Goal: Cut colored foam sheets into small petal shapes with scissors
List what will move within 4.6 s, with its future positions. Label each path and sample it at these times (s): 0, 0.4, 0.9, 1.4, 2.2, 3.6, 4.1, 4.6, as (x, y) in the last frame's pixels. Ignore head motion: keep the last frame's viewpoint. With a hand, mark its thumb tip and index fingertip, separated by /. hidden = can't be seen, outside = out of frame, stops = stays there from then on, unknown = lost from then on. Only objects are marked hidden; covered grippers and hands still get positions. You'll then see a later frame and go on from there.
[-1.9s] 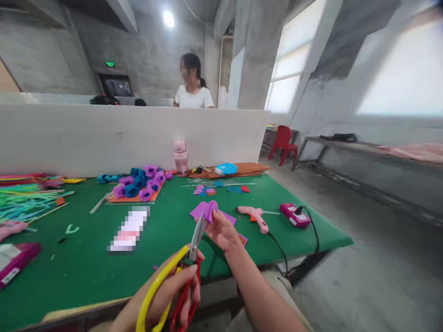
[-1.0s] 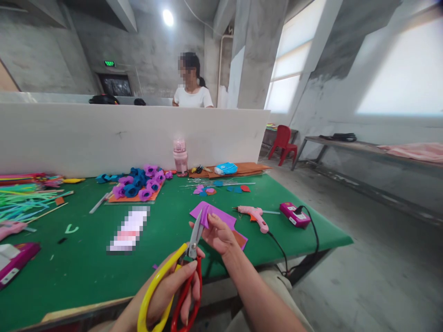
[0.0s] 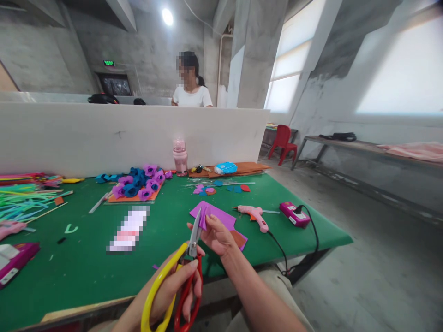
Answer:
scissors with yellow and red handles: (186, 262) (185, 263) (159, 235) (168, 239) (168, 240) (188, 248) (157, 238) (157, 236)
small stack of purple foam petals: (204, 218) (204, 218) (196, 224) (190, 235) (188, 237) (208, 245) (189, 227) (173, 232)
left hand: (200, 257)/(207, 252) (198, 257)/(204, 251) (178, 235)/(169, 220) (187, 241)/(178, 225) (186, 245)/(179, 227) (201, 255)/(197, 232) (171, 228)/(169, 221) (176, 237)/(167, 223)
right hand: (203, 218)/(206, 216) (203, 218)/(205, 215) (198, 225)/(196, 221) (192, 234)/(186, 231) (191, 236)/(190, 235) unknown

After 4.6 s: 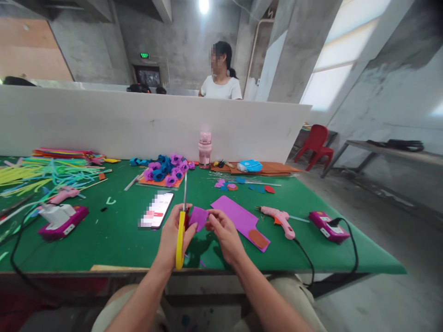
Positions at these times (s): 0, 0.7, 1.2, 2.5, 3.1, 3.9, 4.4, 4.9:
scissors with yellow and red handles: (183, 219) (189, 223) (189, 222) (186, 223) (187, 224) (195, 189) (195, 172) (201, 200)
small stack of purple foam petals: (198, 219) (211, 222) (208, 226) (213, 229) (212, 229) (207, 198) (208, 183) (208, 183)
left hand: (200, 224)/(193, 209) (206, 230)/(198, 211) (206, 230)/(199, 212) (207, 229)/(199, 213) (207, 226)/(199, 212) (207, 199)/(202, 188) (204, 175)/(202, 170) (203, 208)/(198, 200)
right hand: (209, 218)/(207, 213) (214, 220)/(211, 219) (212, 225)/(207, 223) (216, 227)/(213, 231) (216, 227)/(214, 232) (216, 209)/(216, 207) (231, 206)/(226, 210) (265, 207)/(261, 213)

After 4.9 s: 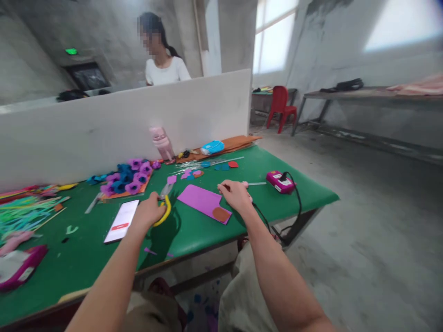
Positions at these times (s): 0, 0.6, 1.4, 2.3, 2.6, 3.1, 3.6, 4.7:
scissors with yellow and red handles: (163, 200) (166, 208) stops
large purple foam sheet: (201, 200) (202, 204) (201, 202) (202, 230) (202, 230) (202, 230) stops
brown petal template: (221, 215) (209, 226) (205, 224) (206, 269) (207, 270) (207, 270) (208, 270) (210, 281)
left hand: (167, 206)/(162, 201) (173, 207)/(171, 200) (204, 234)/(205, 238) (184, 258)/(185, 264) (189, 266)/(190, 274) (193, 282)/(204, 276) (199, 285)/(207, 284) (203, 269)/(207, 275)
right hand: (221, 187)/(220, 193) (213, 220)/(215, 223) (215, 245)/(215, 252) (200, 272)/(202, 270) (213, 270)/(210, 269) (205, 265)/(206, 276) (207, 263)/(207, 275) (208, 277)/(209, 283)

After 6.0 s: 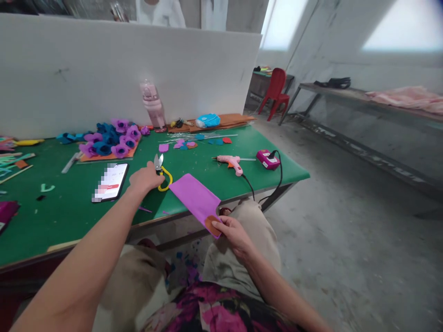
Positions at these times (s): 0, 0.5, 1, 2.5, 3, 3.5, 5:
scissors with yellow and red handles: (159, 172) (145, 172) hidden (193, 246) (193, 245) (193, 244) (185, 169)
large purple foam sheet: (196, 197) (196, 196) (197, 194) (195, 197) (195, 198) (195, 200) (187, 170)
brown petal template: (213, 225) (214, 225) (216, 223) (218, 227) (217, 229) (218, 232) (215, 138)
left hand: (162, 176)/(151, 170) (146, 179)/(136, 170) unknown
right hand: (211, 222)/(212, 226) (213, 220)/(217, 222) (215, 219)/(219, 222) (216, 221)/(220, 222) (216, 223)/(219, 223) (216, 226)/(218, 225) (214, 138)/(218, 136)

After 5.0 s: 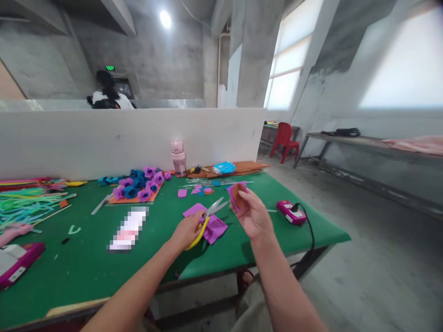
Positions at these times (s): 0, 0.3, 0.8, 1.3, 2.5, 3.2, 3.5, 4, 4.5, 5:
scissors with yellow and red handles: (205, 220) (168, 211) (169, 223) (163, 221) (171, 222) (169, 221) (169, 221) (170, 221) (175, 225) (170, 221)
large purple foam sheet: (210, 226) (190, 210) stops
brown petal template: (238, 194) (202, 210) (187, 237) (184, 226) (188, 228) (188, 229) (188, 229) (190, 225) (189, 247) (195, 216)
small rectangular purple foam piece: (235, 193) (202, 207) (186, 228) (184, 224) (187, 224) (187, 226) (187, 227) (188, 223) (188, 241) (192, 215)
left hand: (203, 228)/(207, 218) (181, 210)/(176, 200) (183, 228)/(179, 212) (178, 221)/(171, 208) (181, 225)/(174, 210) (182, 224)/(176, 212) (182, 225)/(176, 211) (186, 225)/(178, 212) (184, 240)/(186, 221) (184, 221)/(178, 210)
right hand: (237, 195)/(240, 191) (200, 206)/(201, 206) (185, 230)/(185, 232) (197, 206)/(192, 217) (184, 222)/(184, 224) (183, 223)/(184, 225) (183, 223)/(184, 226) (186, 219)/(184, 220) (187, 240)/(187, 241) (194, 214)/(194, 214)

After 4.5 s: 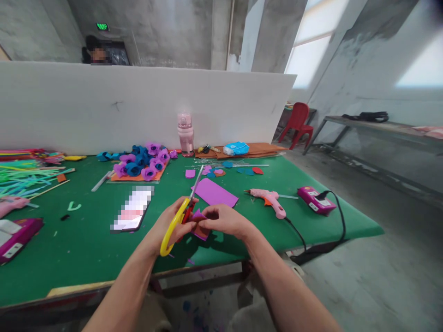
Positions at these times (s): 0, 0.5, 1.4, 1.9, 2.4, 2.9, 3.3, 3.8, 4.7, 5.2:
scissors with yellow and red handles: (186, 207) (179, 202) (181, 200) (182, 200) (183, 201) (184, 200) (196, 219) stops
brown petal template: (201, 231) (209, 198) (207, 198) (206, 199) (206, 198) (215, 194) (229, 184) (228, 185) (226, 187) (225, 186)
small rectangular purple foam piece: (200, 225) (205, 196) (204, 195) (204, 196) (204, 195) (210, 191) (226, 181) (225, 182) stops
left hand: (196, 224)/(198, 203) (196, 203)/(187, 191) (201, 204)/(189, 191) (200, 205)/(189, 191) (200, 205)/(190, 191) (195, 207)/(190, 191) (191, 229)/(198, 212) stops
right hand: (200, 224)/(199, 225) (208, 196)/(207, 195) (200, 201)/(200, 199) (200, 201)/(204, 203) (201, 200)/(203, 201) (206, 197)/(208, 195) (221, 188)/(223, 186) (218, 189)/(221, 186) (215, 191)/(216, 187) (215, 191)/(215, 187)

